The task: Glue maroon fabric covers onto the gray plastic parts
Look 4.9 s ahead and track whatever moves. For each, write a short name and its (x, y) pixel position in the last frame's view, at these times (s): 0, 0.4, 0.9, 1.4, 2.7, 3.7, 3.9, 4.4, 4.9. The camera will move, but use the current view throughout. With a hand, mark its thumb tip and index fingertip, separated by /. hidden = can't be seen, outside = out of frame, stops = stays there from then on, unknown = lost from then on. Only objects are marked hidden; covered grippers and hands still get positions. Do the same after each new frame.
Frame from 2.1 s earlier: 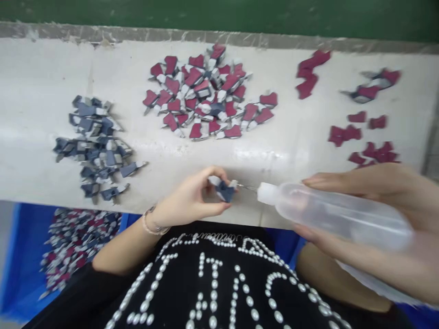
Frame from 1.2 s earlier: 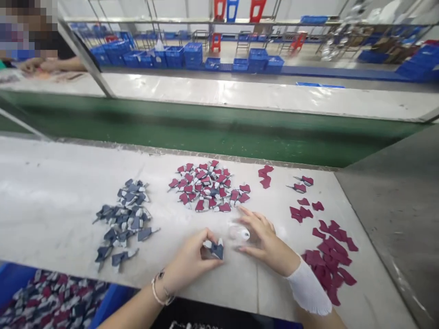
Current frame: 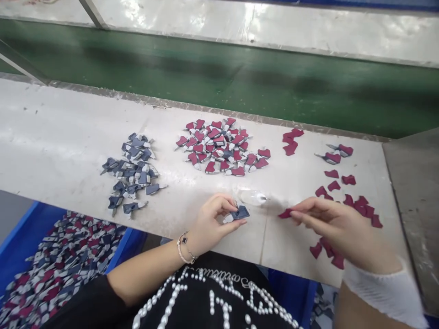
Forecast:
gray plastic part: (237, 214) (240, 220) (241, 217) (239, 215) (239, 222) (243, 234) (245, 237) (244, 237) (240, 235)
maroon fabric cover: (286, 214) (244, 226) (244, 226) (242, 218) (242, 225) (244, 240) (246, 243) (245, 242) (241, 244)
left hand: (244, 223)/(234, 213) (246, 228)/(238, 220) (243, 227)/(238, 218) (243, 228)/(238, 216) (243, 238)/(239, 224) (243, 253)/(244, 239) (242, 256)/(244, 242) (241, 253)/(245, 241) (240, 244)/(242, 234)
right hand: (291, 210)/(291, 213) (251, 221)/(251, 226) (248, 223)/(248, 221) (248, 216)/(248, 216) (246, 228)/(243, 219) (250, 234)/(241, 229) (251, 237)/(244, 235) (249, 234)/(247, 238) (247, 241)/(235, 231)

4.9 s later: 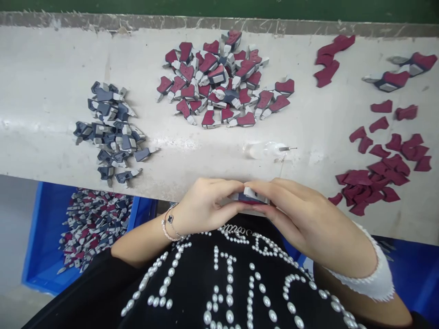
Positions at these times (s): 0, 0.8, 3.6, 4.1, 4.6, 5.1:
clear plastic glue bottle: (270, 151) (270, 151) (270, 151) (275, 149) (339, 172) (390, 147)
gray plastic part: (250, 196) (248, 204) (173, 74) hidden hidden hidden
gray plastic part: hidden hidden hidden (111, 99) (219, 153) (245, 169)
left hand: (250, 204)/(252, 195) (254, 212)/(241, 209) (187, 64)/(180, 72) (122, 97)/(120, 89) (221, 147)/(222, 145) (257, 192)/(244, 166)
right hand: (259, 202)/(244, 192) (260, 208)/(241, 202) (319, 184)/(319, 159) (265, 157)/(257, 145) (332, 190)/(312, 150) (373, 167)/(328, 155)

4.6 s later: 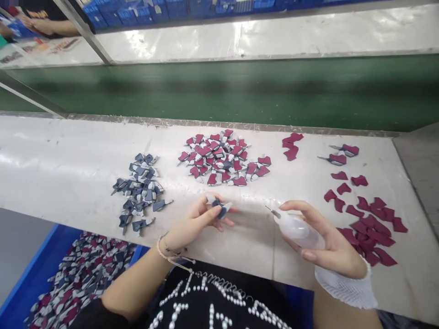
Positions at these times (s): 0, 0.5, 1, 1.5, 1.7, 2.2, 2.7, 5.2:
clear plastic glue bottle: (299, 230) (312, 219) (286, 227) (281, 225) (280, 226) (280, 229) (286, 236) (260, 205)
gray plastic part: (220, 208) (241, 223) stops
left hand: (222, 205)/(223, 202) (251, 245)/(240, 220) (253, 242)/(243, 219) (254, 242)/(244, 221) (254, 241)/(244, 221) (253, 240)/(244, 220) (253, 243)/(244, 219) (250, 249)/(239, 217)
right hand: (299, 245)/(282, 212) (306, 228)/(288, 218) (260, 229)/(272, 219) (254, 228)/(266, 220) (253, 227)/(265, 220) (253, 229)/(266, 225) (258, 235)/(271, 231) unknown

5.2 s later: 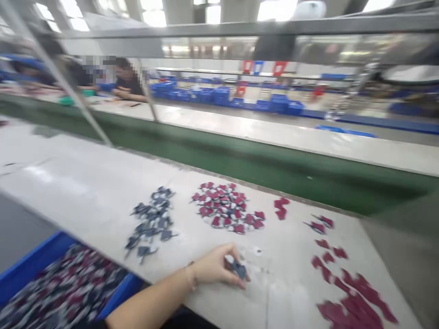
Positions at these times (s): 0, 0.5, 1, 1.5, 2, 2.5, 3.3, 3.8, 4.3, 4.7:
gray plastic part: (239, 271) (237, 269) (236, 270) (241, 277) (236, 275) (237, 272) (240, 275) (239, 277) (240, 279) (242, 283)
maroon fabric cover: hidden hidden hidden (309, 266) (278, 273) (256, 289) (244, 278) (242, 279) (242, 284) (243, 289)
left hand: (245, 295)/(235, 266) (241, 299)/(235, 257) (249, 288)/(234, 264) (252, 296)/(238, 275) (244, 293)/(233, 273) (247, 286)/(234, 271) (245, 290)/(240, 275) (246, 296)/(240, 274) (247, 305)/(243, 281) (249, 309)/(244, 285)

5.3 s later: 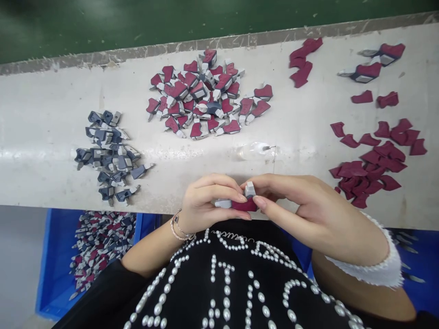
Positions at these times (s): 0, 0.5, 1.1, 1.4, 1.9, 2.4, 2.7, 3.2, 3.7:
maroon fabric cover: (244, 205) (243, 207) (244, 212) (244, 212) (242, 207) (238, 206) (235, 202) (234, 201) (242, 199)
left hand: (252, 221)/(246, 201) (252, 222)/(246, 204) (251, 228)/(244, 209) (251, 228)/(244, 208) (249, 224)/(243, 204) (245, 218)/(234, 203) (243, 215)/(224, 199) (242, 211)/(231, 196) (245, 214)/(233, 197)
right hand: (253, 202)/(243, 205) (252, 201)/(246, 210) (253, 207)/(246, 212) (256, 206)/(251, 213) (252, 200)/(251, 210) (245, 200)/(246, 207) (237, 203)/(236, 203) (243, 201)/(222, 180) (240, 201)/(223, 192)

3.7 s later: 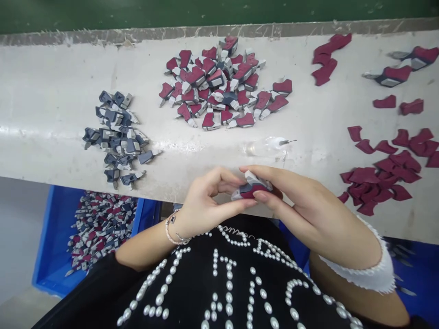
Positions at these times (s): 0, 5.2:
left hand: (254, 206)/(244, 188) (225, 141)/(217, 153)
right hand: (253, 192)/(235, 182) (265, 159)/(264, 137)

